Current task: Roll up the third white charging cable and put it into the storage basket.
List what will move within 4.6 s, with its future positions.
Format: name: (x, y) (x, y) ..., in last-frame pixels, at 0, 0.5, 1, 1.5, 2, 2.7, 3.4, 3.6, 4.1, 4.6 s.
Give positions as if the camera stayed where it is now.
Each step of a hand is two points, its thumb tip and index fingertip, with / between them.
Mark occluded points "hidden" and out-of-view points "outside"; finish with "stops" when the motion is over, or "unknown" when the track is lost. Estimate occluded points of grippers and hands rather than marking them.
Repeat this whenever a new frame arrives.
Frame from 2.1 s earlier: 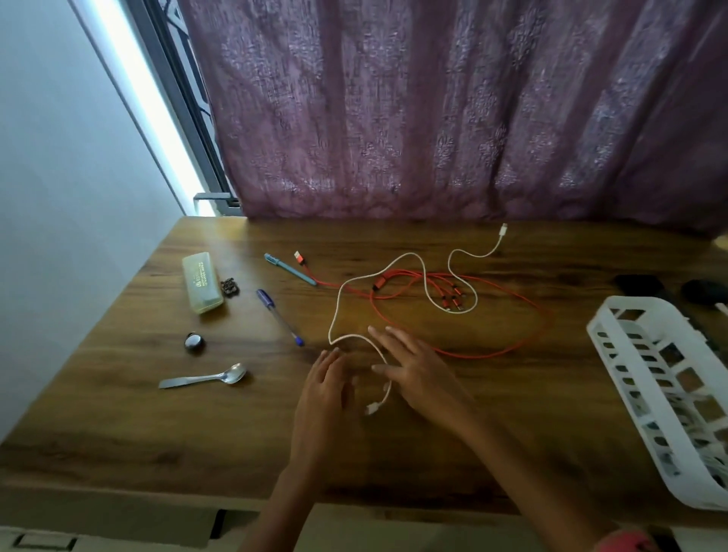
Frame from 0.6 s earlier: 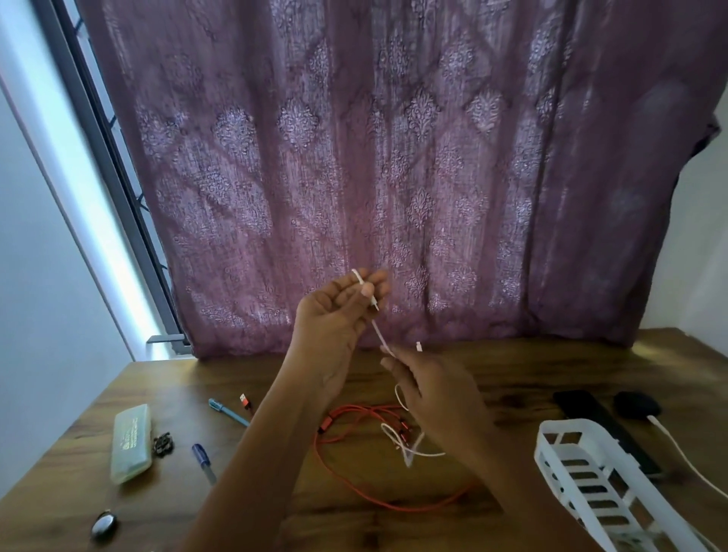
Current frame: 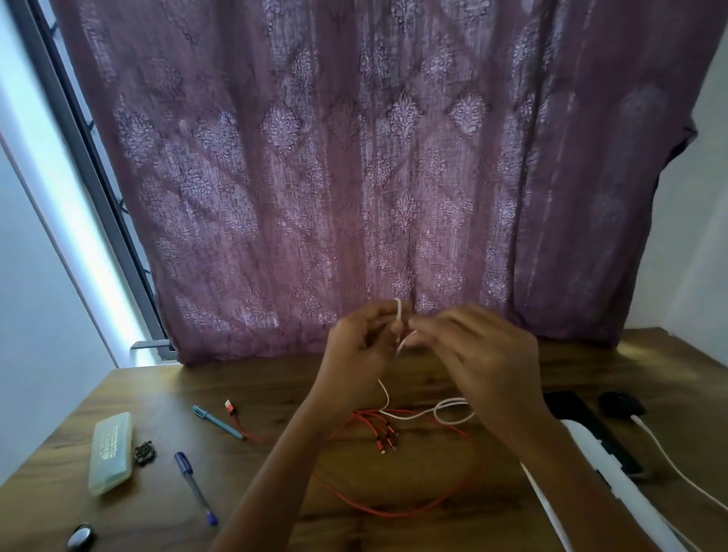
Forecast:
white charging cable: (403, 341) (417, 330) (414, 305) (373, 347) (400, 356) (404, 334) (366, 327) (375, 317) (423, 338) (402, 324)
left hand: (403, 324)/(416, 310) (416, 316)/(446, 335) (376, 296)/(405, 291) (356, 300)/(362, 274) (394, 341)/(412, 328) (395, 307)/(437, 314) (361, 306)/(379, 285) (386, 316)/(399, 293) (425, 336)/(455, 361) (398, 304)/(441, 308)
right hand: (411, 329)/(412, 323) (429, 304)/(419, 297) (432, 329)/(424, 338) (405, 403)/(390, 358) (429, 345)/(417, 331) (437, 316)/(419, 287) (415, 385)/(399, 362) (421, 371)/(404, 366) (436, 312)/(438, 303) (426, 312)/(416, 331)

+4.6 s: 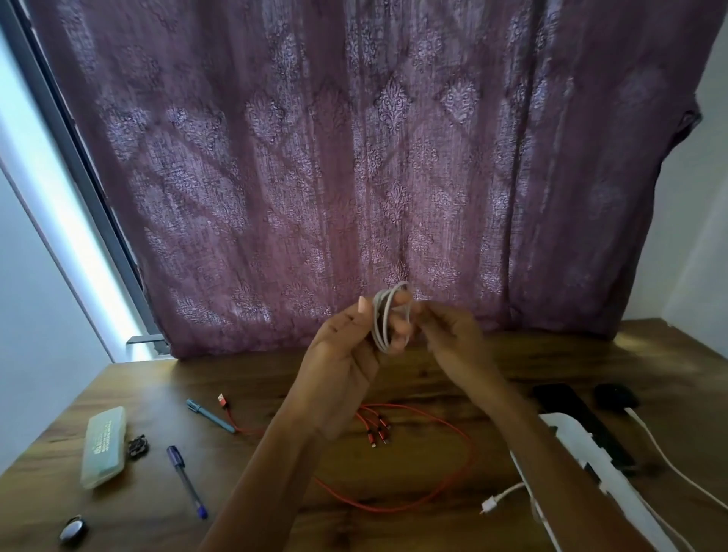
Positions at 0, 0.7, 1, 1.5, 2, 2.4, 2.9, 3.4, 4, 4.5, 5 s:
white charging cable: (386, 319) (353, 320) (390, 335) (417, 373) (422, 368) (410, 363) (403, 363) (400, 371) (397, 367) (390, 363) (399, 366)
left hand: (373, 299)/(417, 303) (363, 331)/(377, 308) (396, 349)/(412, 349) (402, 344)/(422, 372) (406, 353)/(410, 338) (386, 342)/(395, 337) (387, 341)/(396, 361) (388, 357)/(406, 357) (382, 352)/(398, 350) (380, 351)/(399, 353) (379, 351)/(396, 346)
right hand: (408, 306)/(398, 325) (392, 371)/(384, 358) (395, 344)/(389, 332) (400, 332)/(400, 332) (408, 326)/(409, 338) (418, 319)/(401, 339) (403, 347)/(394, 337) (406, 353)/(413, 320) (406, 343)/(411, 345) (407, 359)/(400, 357) (419, 343)/(420, 358)

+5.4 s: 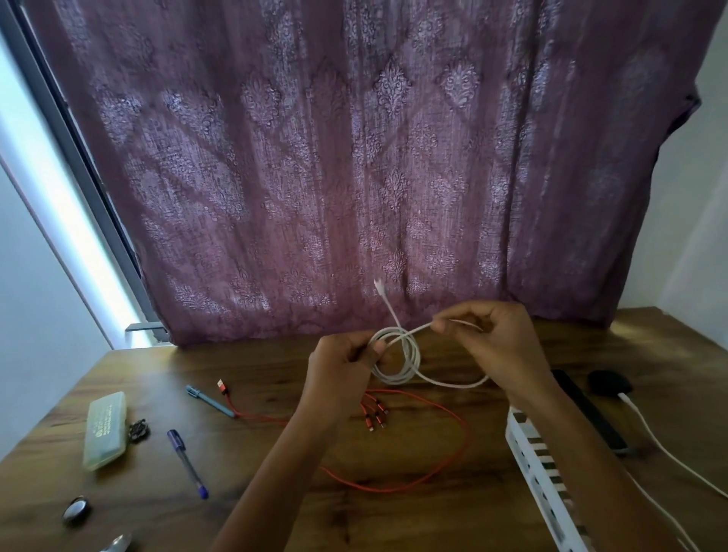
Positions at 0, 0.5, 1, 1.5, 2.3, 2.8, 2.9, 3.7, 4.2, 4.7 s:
white charging cable: (400, 354) (392, 347) (371, 331) (396, 345) (405, 356) (411, 352) (410, 350) (397, 338) (410, 338) (396, 328)
left hand: (382, 343)/(397, 354) (369, 334)/(384, 350) (350, 320)/(366, 329) (377, 332)/(393, 348) (394, 350)/(400, 340) (404, 326)/(414, 316) (401, 325)/(412, 315) (380, 309)/(393, 308) (391, 317)/(403, 307) (378, 308)/(385, 297)
right hand: (430, 320)/(431, 321) (435, 323)/(456, 327) (452, 299)/(449, 298) (417, 316)/(410, 289) (407, 328)/(401, 330) (409, 313)/(405, 314) (414, 310)/(405, 311) (413, 322)/(401, 333) (421, 345)/(427, 315) (413, 327)/(412, 329)

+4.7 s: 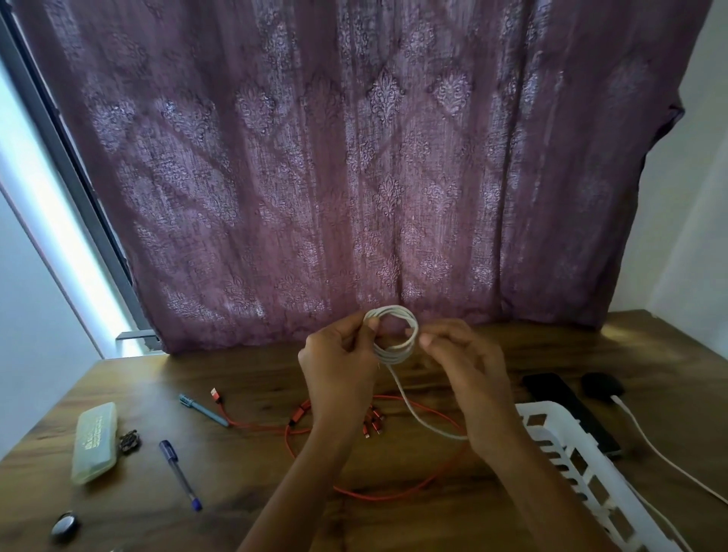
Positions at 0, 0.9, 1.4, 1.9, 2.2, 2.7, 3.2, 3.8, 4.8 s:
white charging cable: (391, 335) (394, 345) (378, 332) (378, 331) (364, 329) (384, 338) (398, 372) (409, 363) (424, 351)
left hand: (374, 314)/(380, 304) (372, 326)/(382, 313) (355, 318)/(363, 315) (353, 315)/(358, 311) (338, 313)/(341, 308) (367, 328)/(373, 321) (401, 339)/(409, 327) (395, 347)/(406, 338) (401, 334)/(409, 318)
right hand: (408, 333)/(407, 335) (433, 336)/(435, 332) (415, 359)/(410, 338) (434, 336)/(433, 332) (459, 348)/(461, 350) (400, 336)/(404, 326) (399, 344)/(390, 333) (430, 326)/(417, 320) (432, 339)/(429, 326)

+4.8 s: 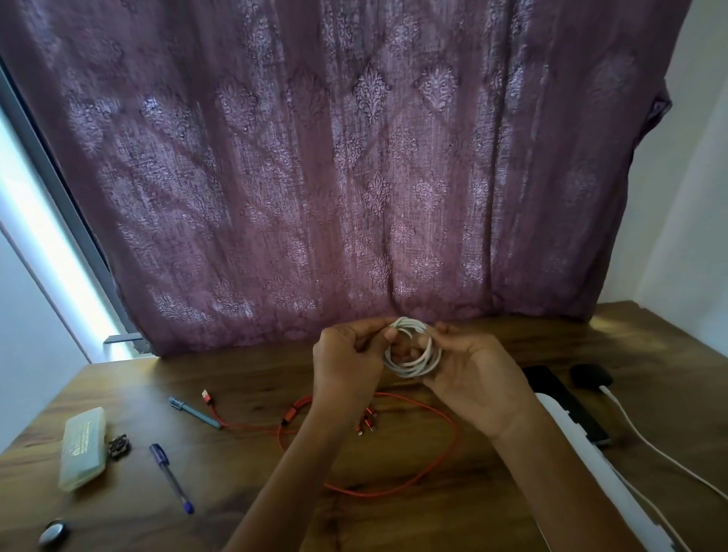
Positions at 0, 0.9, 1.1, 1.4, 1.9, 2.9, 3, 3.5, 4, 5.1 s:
white charging cable: (412, 347) (394, 329) (397, 334) (402, 344) (381, 327) (408, 363) (407, 363) (397, 353) (405, 361) (383, 351)
left hand: (389, 331)/(397, 315) (372, 317)/(373, 301) (372, 319)/(377, 302) (379, 327)/(387, 309) (356, 319)/(357, 307) (402, 340)/(413, 328) (401, 340)/(410, 328) (392, 334)/(394, 320) (393, 346)/(406, 321) (368, 344)/(377, 316)
right hand: (419, 335)/(416, 322) (406, 331)/(411, 339) (422, 328)/(418, 338) (417, 326)/(429, 338) (421, 340)/(418, 330) (431, 337)/(412, 343) (427, 338)/(412, 340) (410, 348)/(406, 334) (416, 360)/(427, 346) (408, 330)/(399, 360)

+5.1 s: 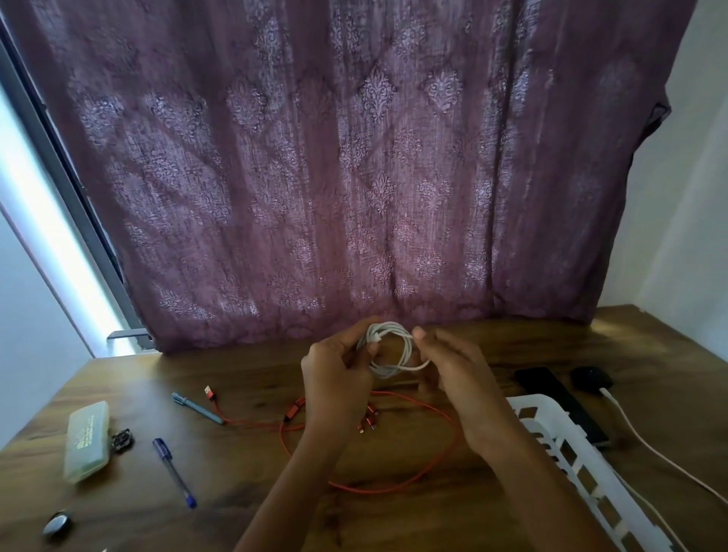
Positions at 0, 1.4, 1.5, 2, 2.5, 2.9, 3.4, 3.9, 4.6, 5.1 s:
white charging cable: (388, 348) (396, 374) (396, 368) (389, 354) (393, 350) (387, 346) (388, 346) stops
left hand: (373, 342)/(382, 314) (387, 350)/(399, 337) (384, 346)/(395, 335) (378, 336)/(383, 326) (378, 333)/(383, 319) (374, 333)/(376, 319) (376, 332)/(375, 315) (375, 325)/(375, 308) (374, 343)/(381, 329) (371, 341)/(373, 335)
right hand: (413, 329)/(403, 358) (410, 340)/(413, 341) (412, 338)/(411, 339) (396, 355)/(385, 347) (403, 348)/(408, 339) (385, 354)/(403, 333) (406, 346)/(410, 344) (417, 327)/(423, 326) (396, 335)/(389, 333) (401, 344)/(405, 334)

